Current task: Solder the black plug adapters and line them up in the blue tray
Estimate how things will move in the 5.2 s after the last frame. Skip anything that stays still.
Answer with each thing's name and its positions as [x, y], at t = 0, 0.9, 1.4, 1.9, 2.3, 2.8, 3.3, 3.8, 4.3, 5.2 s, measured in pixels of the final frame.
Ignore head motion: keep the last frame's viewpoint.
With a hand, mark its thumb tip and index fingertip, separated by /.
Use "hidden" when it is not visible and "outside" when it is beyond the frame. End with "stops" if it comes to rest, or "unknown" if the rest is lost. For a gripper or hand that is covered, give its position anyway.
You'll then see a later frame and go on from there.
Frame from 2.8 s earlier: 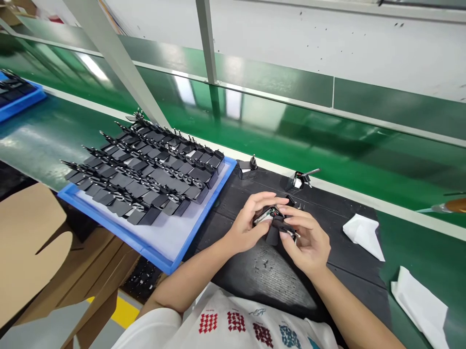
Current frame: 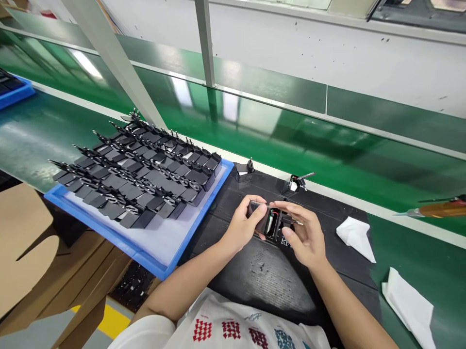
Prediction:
black plug adapter: [267, 220] [261, 219] [265, 217] [266, 221] [266, 221] [270, 226] [270, 225] [269, 224] [270, 224] [252, 215]
left hand: [269, 202]/[264, 204] [259, 218]/[255, 205] [258, 205]/[258, 201] [265, 208]/[264, 207] [265, 208]/[267, 209] [269, 211]/[272, 212] [271, 214]/[271, 212] [271, 209]/[268, 209] [270, 210]/[268, 208] [212, 177]/[216, 175]
right hand: [283, 226]/[285, 210] [275, 235]/[270, 218] [285, 221]/[284, 208] [279, 226]/[276, 221] [277, 229]/[275, 225] [279, 227]/[280, 222] [275, 231]/[273, 211] [278, 226]/[277, 220] [277, 224]/[278, 217] [262, 202]/[259, 198]

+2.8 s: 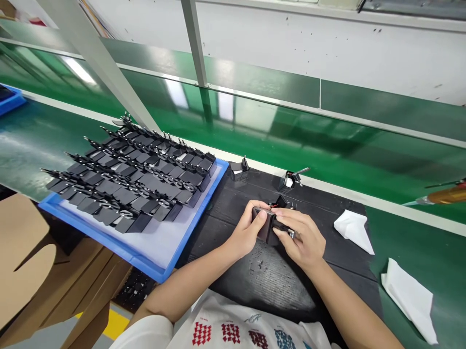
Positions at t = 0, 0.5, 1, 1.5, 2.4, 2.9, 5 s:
black plug adapter: [265, 223] [265, 222] [264, 222] [265, 221] [247, 213] [241, 194] [234, 202]
black plug adapter: [284, 204] [284, 204] [284, 204] [284, 204] hidden hidden [266, 213]
gold pneumatic dispensing tool: [449, 196] [449, 196] [449, 196] [449, 196] [449, 196] [449, 196] outside
left hand: [264, 209]/[267, 209] [265, 211]/[267, 209] [265, 207]/[264, 206] [265, 208]/[263, 205] [206, 177]/[209, 175] [232, 181]/[232, 177] [272, 227]/[260, 187]
right hand: [274, 224]/[274, 219] [270, 228]/[267, 208] [273, 223]/[271, 217] [272, 221]/[272, 214] [256, 200]/[254, 196] [250, 203]/[249, 183] [409, 191]/[440, 181]

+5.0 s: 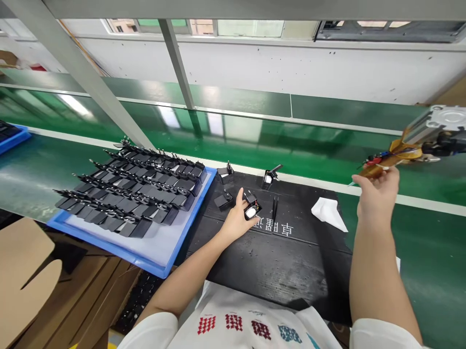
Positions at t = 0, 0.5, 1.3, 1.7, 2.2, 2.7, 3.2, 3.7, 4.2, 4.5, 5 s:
gold pneumatic dispensing tool: [400, 153] [334, 178] [304, 195] [299, 198] [283, 210] [270, 212] [287, 210] [325, 179] [335, 173] [338, 171] hidden
left hand: [259, 219]/[245, 187] [257, 212]/[257, 205] [262, 212]/[259, 198] [263, 213]/[259, 198] [266, 215]/[263, 200] [266, 215]/[264, 197] [262, 216]/[262, 200] [257, 209]/[259, 199] [253, 211]/[258, 198] [255, 214]/[255, 206] [253, 213]/[253, 202]
right hand: [351, 173]/[369, 162] [282, 189]/[296, 181] [263, 197]/[280, 192] [260, 207]/[279, 193] [250, 217]/[266, 198] [245, 216]/[259, 201] [269, 224]/[264, 202] [287, 198]/[287, 187] [290, 189]/[293, 181] [289, 191]/[293, 181] unknown

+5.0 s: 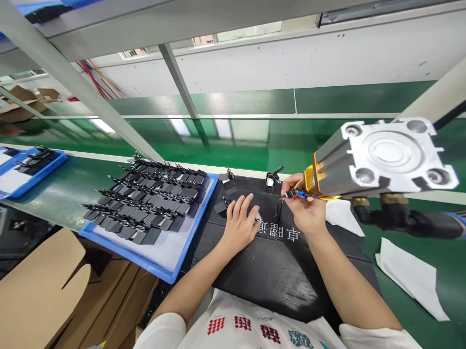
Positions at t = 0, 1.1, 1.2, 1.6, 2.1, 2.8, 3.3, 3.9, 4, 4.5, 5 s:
black plug adapter: [254, 217] [214, 202] stops
black plug adapter: [227, 178] [252, 209] [258, 214] [264, 211] [259, 214] [259, 212] [261, 213] [232, 215] [226, 215] stops
black plug adapter: [272, 179] [272, 179] [272, 179] [272, 179] [272, 179] [272, 179] [272, 179] [272, 179] [272, 179] [269, 188] [266, 196]
gold pneumatic dispensing tool: hidden [312, 164] [313, 164] [317, 171] [322, 190] [315, 178] [312, 176] [323, 161] [323, 163] [324, 161] [321, 172]
left hand: [255, 219]/[255, 208] [254, 216]/[250, 204] [262, 222]/[259, 209] [262, 218]/[262, 206] [263, 221]/[261, 208] [262, 217]/[266, 200] [265, 218]/[260, 206] [261, 212]/[250, 189] [275, 204]/[266, 181] [266, 197]/[273, 182] [272, 204]/[266, 192]

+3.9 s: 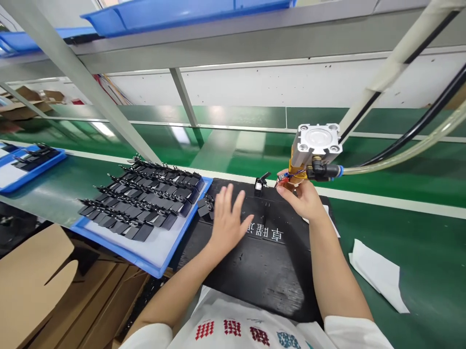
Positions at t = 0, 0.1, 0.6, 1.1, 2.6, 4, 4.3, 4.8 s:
black plug adapter: [261, 183] [261, 183] [259, 191] [255, 198] [267, 207] [260, 198] stops
gold pneumatic dispensing tool: [299, 165] [298, 166] [299, 164] [295, 172] [304, 184] [296, 178] [295, 176] [291, 175]
left hand: [249, 211]/[239, 189] [263, 204]/[255, 183] [256, 199]/[263, 186] [261, 207]/[256, 194] [275, 214]/[272, 202] [261, 203]/[265, 197] [264, 204]/[267, 198] [268, 203]/[265, 196]
right hand: [275, 185]/[274, 183] [277, 185]/[275, 182] [277, 182]/[275, 178] [270, 189]/[272, 180] [257, 197]/[269, 187] [267, 192]/[270, 183] stops

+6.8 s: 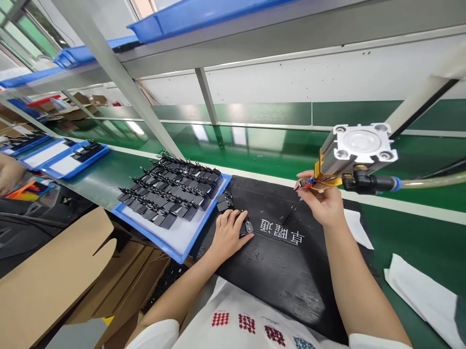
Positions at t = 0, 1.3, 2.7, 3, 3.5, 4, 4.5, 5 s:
black plug adapter: [224, 206] [224, 206] [219, 212] [168, 241] [150, 236] hidden hidden hidden
black plug adapter: [225, 198] [225, 198] [218, 205] [171, 231] [146, 227] hidden hidden hidden
black plug adapter: [245, 228] [178, 228] [179, 227] [179, 227] [179, 227] [194, 220] [197, 216] [190, 228]
gold pneumatic dispensing tool: [324, 173] [327, 174] [333, 170] [326, 178] [318, 184] [331, 172] [336, 170] [336, 171]
left hand: [249, 229]/[245, 211] [184, 226]/[166, 212] [224, 215]/[210, 192] [180, 239]/[156, 219] [160, 233]/[135, 222] [199, 226]/[184, 206] [199, 222]/[186, 199] [190, 232]/[177, 210]
right hand: [296, 187]/[295, 178] [294, 187]/[303, 176] [294, 187]/[302, 177] [293, 186]/[302, 177] [295, 185]/[304, 176] stops

